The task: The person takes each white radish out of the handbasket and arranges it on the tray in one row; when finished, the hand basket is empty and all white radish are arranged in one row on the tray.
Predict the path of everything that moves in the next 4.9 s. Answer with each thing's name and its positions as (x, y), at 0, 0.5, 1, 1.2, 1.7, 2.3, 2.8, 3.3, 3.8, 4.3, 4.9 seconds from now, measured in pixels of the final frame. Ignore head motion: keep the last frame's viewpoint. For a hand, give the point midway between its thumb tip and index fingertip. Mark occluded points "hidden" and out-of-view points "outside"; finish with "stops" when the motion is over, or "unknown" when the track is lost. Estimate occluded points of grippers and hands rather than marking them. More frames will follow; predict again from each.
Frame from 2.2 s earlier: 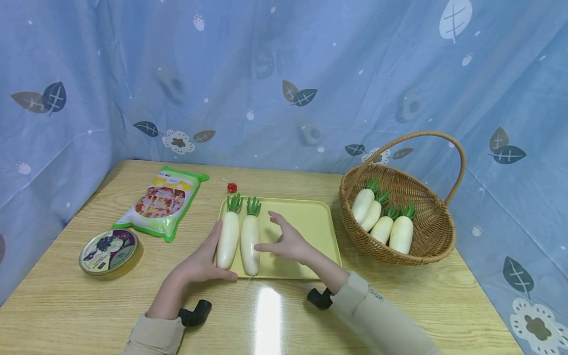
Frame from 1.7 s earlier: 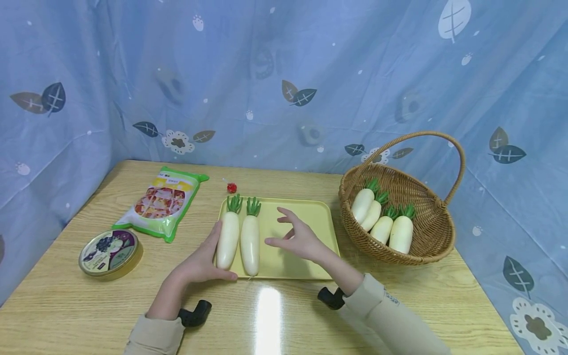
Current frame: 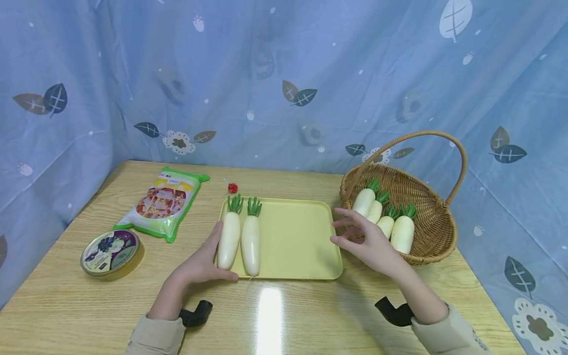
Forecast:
right hand: (334, 224) (356, 218) (374, 217) (380, 219) (394, 218) (403, 215) (405, 218) (403, 223) (401, 225) (403, 222) (408, 212)

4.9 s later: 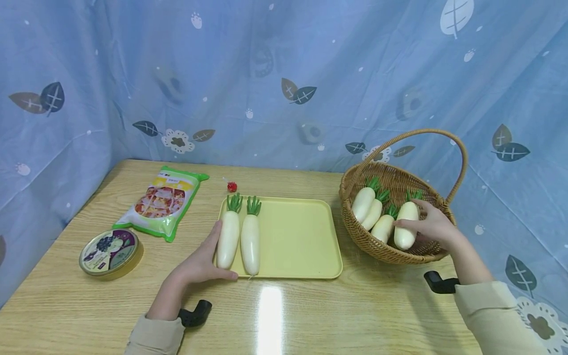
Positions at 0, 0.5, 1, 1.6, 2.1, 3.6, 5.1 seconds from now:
white radish with green top: (406, 225) (406, 221) (399, 224) (392, 232) (385, 242) (347, 260) (296, 246)
right hand: (409, 210) (407, 205) (400, 205) (391, 213) (383, 221) (341, 240) (292, 230)

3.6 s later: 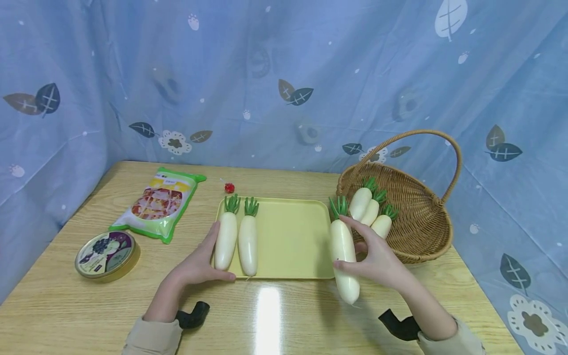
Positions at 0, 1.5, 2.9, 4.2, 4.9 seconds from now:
white radish with green top: (344, 259) (294, 246) (268, 245) stops
right hand: (338, 240) (290, 231) (263, 231) (261, 231) (269, 227)

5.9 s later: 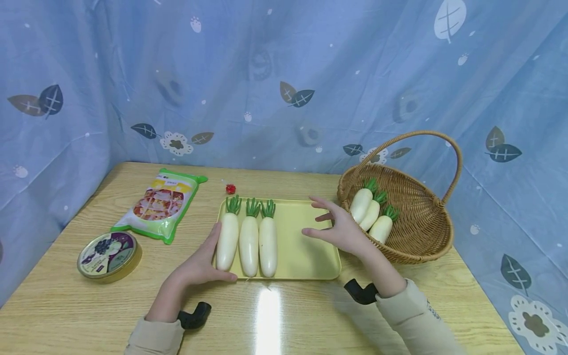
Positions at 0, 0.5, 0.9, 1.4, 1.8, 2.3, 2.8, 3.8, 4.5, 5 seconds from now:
right hand: (307, 213) (332, 208) (346, 205) (363, 205) (374, 206) (382, 206) (387, 208) (386, 218) (382, 222) (382, 222)

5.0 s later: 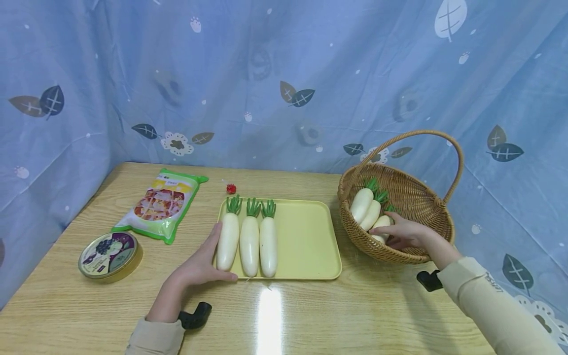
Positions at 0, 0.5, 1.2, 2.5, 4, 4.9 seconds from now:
white radish with green top: (382, 230) (383, 228) (388, 221) (391, 223) (368, 252) (342, 264)
right hand: (383, 222) (385, 218) (390, 205) (394, 204) (364, 233) (336, 245)

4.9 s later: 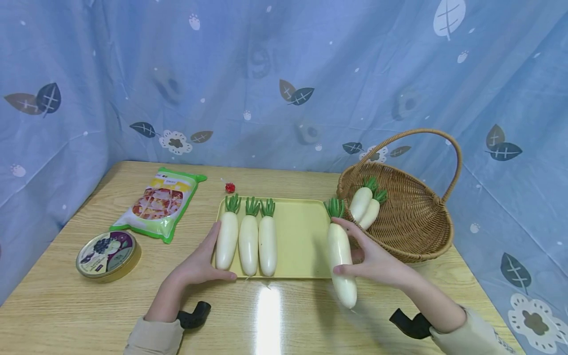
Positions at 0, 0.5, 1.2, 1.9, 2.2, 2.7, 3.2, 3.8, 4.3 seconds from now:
white radish with green top: (342, 263) (324, 259) (309, 250) (295, 246) (291, 245) (286, 243) stops
right hand: (335, 244) (320, 242) (305, 235) (291, 232) (288, 231) (283, 229) stops

